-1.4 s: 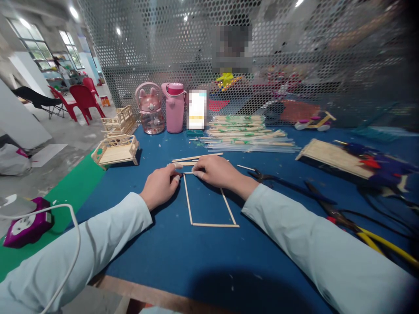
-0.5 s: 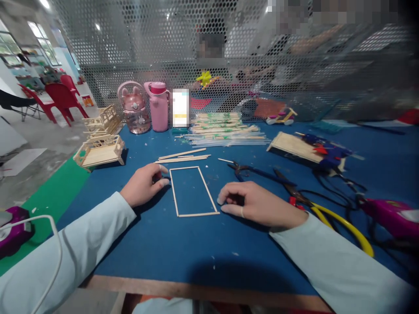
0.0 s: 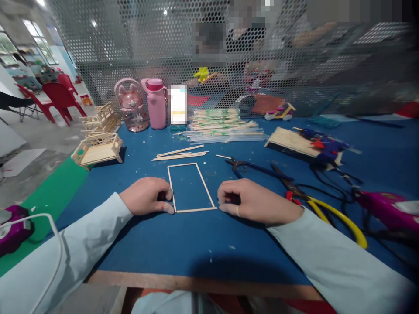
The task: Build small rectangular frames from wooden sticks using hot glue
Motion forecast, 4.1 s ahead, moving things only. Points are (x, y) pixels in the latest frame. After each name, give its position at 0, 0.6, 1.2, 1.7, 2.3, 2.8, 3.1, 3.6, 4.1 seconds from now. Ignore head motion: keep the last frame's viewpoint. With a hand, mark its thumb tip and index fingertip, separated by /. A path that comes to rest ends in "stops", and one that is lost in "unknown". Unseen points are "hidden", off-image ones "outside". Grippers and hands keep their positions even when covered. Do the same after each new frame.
short wooden stick: (182, 165) (182, 165) (182, 165) (182, 165) (182, 165) (177, 168) (182, 167) (217, 178) (218, 171)
long wooden stick: (172, 188) (172, 188) (172, 188) (172, 188) (172, 188) (168, 184) (171, 180) (176, 170) (169, 178)
long wooden stick: (205, 185) (205, 185) (205, 185) (205, 185) (205, 185) (205, 185) (208, 196) (193, 196) (186, 196)
short wooden stick: (196, 210) (194, 211) (194, 211) (194, 211) (194, 211) (193, 212) (196, 221) (183, 199) (167, 204)
small wooden stick offcut: (223, 157) (223, 157) (223, 157) (223, 157) (196, 148) (193, 146) stops
left hand: (205, 212)/(197, 201) (204, 199)/(193, 198) (194, 174)/(193, 176) (196, 177)/(198, 179) (198, 175)/(198, 178) (219, 217)/(213, 205) (210, 208)/(209, 208) (202, 183)/(201, 185) (182, 194)/(184, 199)
right hand: (252, 206)/(255, 208) (256, 188)/(264, 192) (269, 177)/(275, 174) (272, 164)/(267, 159) (237, 146)/(237, 149) (222, 165)/(219, 165) (226, 167)/(227, 170) (261, 185)/(263, 189) (229, 192)/(223, 190)

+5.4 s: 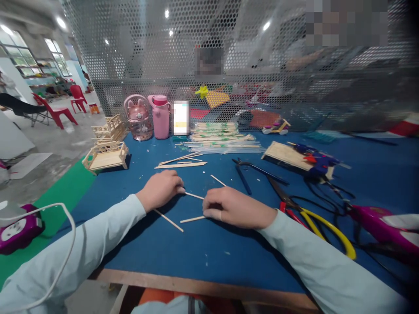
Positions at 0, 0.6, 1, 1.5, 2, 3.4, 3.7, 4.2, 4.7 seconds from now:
long wooden stick: (194, 195) (184, 204) (191, 186) (189, 187) (189, 187) (197, 186) stops
long wooden stick: (196, 219) (205, 222) (205, 222) (205, 222) (205, 222) (198, 222) (197, 222) (201, 234) (208, 244)
short wooden stick: (169, 220) (168, 210) (168, 204) (171, 204) (172, 202) (173, 200) (173, 201) (173, 200) (172, 198)
left hand: (211, 186)/(208, 187) (201, 207)/(200, 202) (200, 194)/(205, 187) (202, 195)/(205, 190) (205, 195)/(203, 191) (202, 204)/(206, 187) (203, 203)/(206, 186) (209, 193)/(208, 183) (228, 242)/(221, 242)
right hand: (236, 208)/(235, 212) (224, 206)/(226, 206) (235, 190)/(234, 193) (229, 188)/(229, 190) (228, 187)/(228, 189) (236, 220)/(238, 227) (233, 219)/(234, 226) (256, 177)/(257, 178) (253, 181)/(254, 180)

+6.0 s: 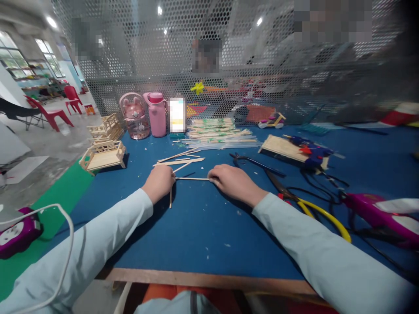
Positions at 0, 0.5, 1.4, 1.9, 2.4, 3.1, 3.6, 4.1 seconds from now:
short wooden stick: hidden hidden hidden (228, 184) (233, 195) (228, 200) (223, 194) (224, 200)
long wooden stick: (179, 168) (169, 164) (168, 168) (178, 171) (195, 180) (203, 213) stops
left hand: (202, 180)/(202, 181) (198, 173)/(195, 183) (199, 175)/(199, 178) (206, 179)/(204, 181) (213, 187)/(214, 190) (227, 214)/(226, 217) stops
right hand: (241, 179)/(240, 182) (241, 179)/(239, 182) (245, 178)/(239, 175) (252, 177)/(247, 172) (260, 184)/(253, 179) (255, 190)/(249, 188) (259, 194)/(251, 188) (253, 194)/(248, 188)

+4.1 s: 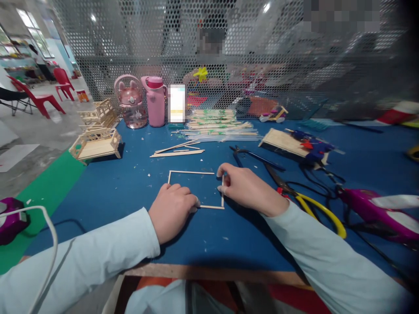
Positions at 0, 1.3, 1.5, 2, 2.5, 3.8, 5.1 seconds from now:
short wooden stick: (170, 178) (170, 178) (170, 178) (168, 187) stops
left hand: (224, 206)/(225, 210) (190, 169)/(191, 167) (190, 188)/(188, 187) (201, 174)/(198, 168) (200, 177)/(200, 162) (223, 206)/(218, 207) (209, 173)/(208, 174)
right hand: (252, 187)/(247, 181) (254, 174)/(250, 172) (254, 179)/(245, 176) (252, 178)/(244, 174) (251, 179)/(242, 173) (258, 202)/(264, 203) (245, 187)/(244, 186)

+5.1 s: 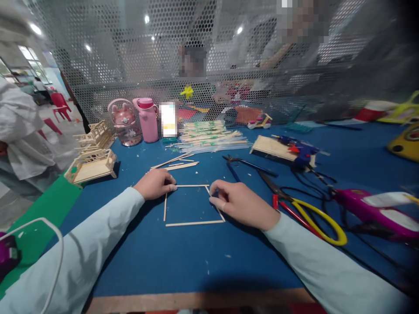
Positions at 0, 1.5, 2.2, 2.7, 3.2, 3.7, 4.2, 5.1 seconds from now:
short wooden stick: (215, 203) (215, 204) (214, 204) (219, 219) (219, 219) (219, 219) (219, 219) (215, 203)
long wooden stick: (189, 186) (188, 187) (185, 189) (180, 191) (181, 190) (186, 189) stops
long wooden stick: (194, 223) (194, 223) (191, 225) (194, 228) (194, 228) (188, 230) (182, 228) (193, 226)
short wooden stick: (165, 206) (165, 206) (165, 206) (164, 211) (162, 210) (162, 211) (162, 211) (163, 195)
left hand: (206, 188)/(204, 188) (203, 188)/(203, 189) (198, 238)/(195, 230) (196, 191)/(190, 175) (193, 201)/(188, 174) (193, 201)/(191, 176) (193, 201)/(191, 178) (207, 236)/(207, 227)
right hand: (241, 199)/(241, 198) (242, 197)/(244, 197) (252, 208)/(246, 210) (219, 185)/(216, 185) (216, 188)/(214, 189) (219, 227)/(217, 222) (216, 221)/(218, 227) (252, 215)/(246, 216)

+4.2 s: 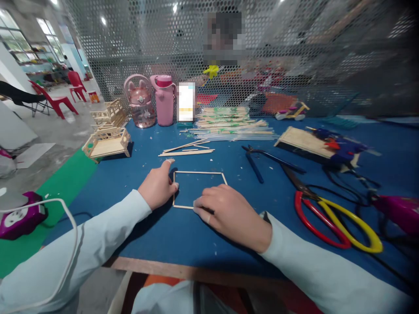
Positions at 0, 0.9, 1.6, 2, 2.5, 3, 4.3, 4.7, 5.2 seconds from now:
short wooden stick: (225, 180) (227, 188) (225, 181) (225, 181) (225, 181) (225, 181) (227, 189) stops
long wooden stick: (192, 208) (204, 208) (202, 210) (202, 208) (202, 208) (203, 209) (206, 206) stops
short wooden stick: (174, 189) (177, 174) (176, 188) (176, 188) (176, 188) (176, 189) (177, 175) stops
left hand: (205, 185)/(204, 162) (218, 218)/(217, 210) (210, 196)/(209, 198) (209, 196)/(208, 198) (210, 196)/(209, 198) (210, 196)/(209, 199) (213, 206)/(211, 210) (212, 206)/(211, 211) (214, 206)/(212, 207)
right hand: (226, 206)/(228, 212) (266, 205)/(259, 205) (247, 209)/(248, 216) (248, 207)/(249, 215) (248, 207)/(249, 216) (248, 208)/(249, 215) (266, 192)/(258, 194) (262, 201)/(252, 203) (262, 200)/(253, 202)

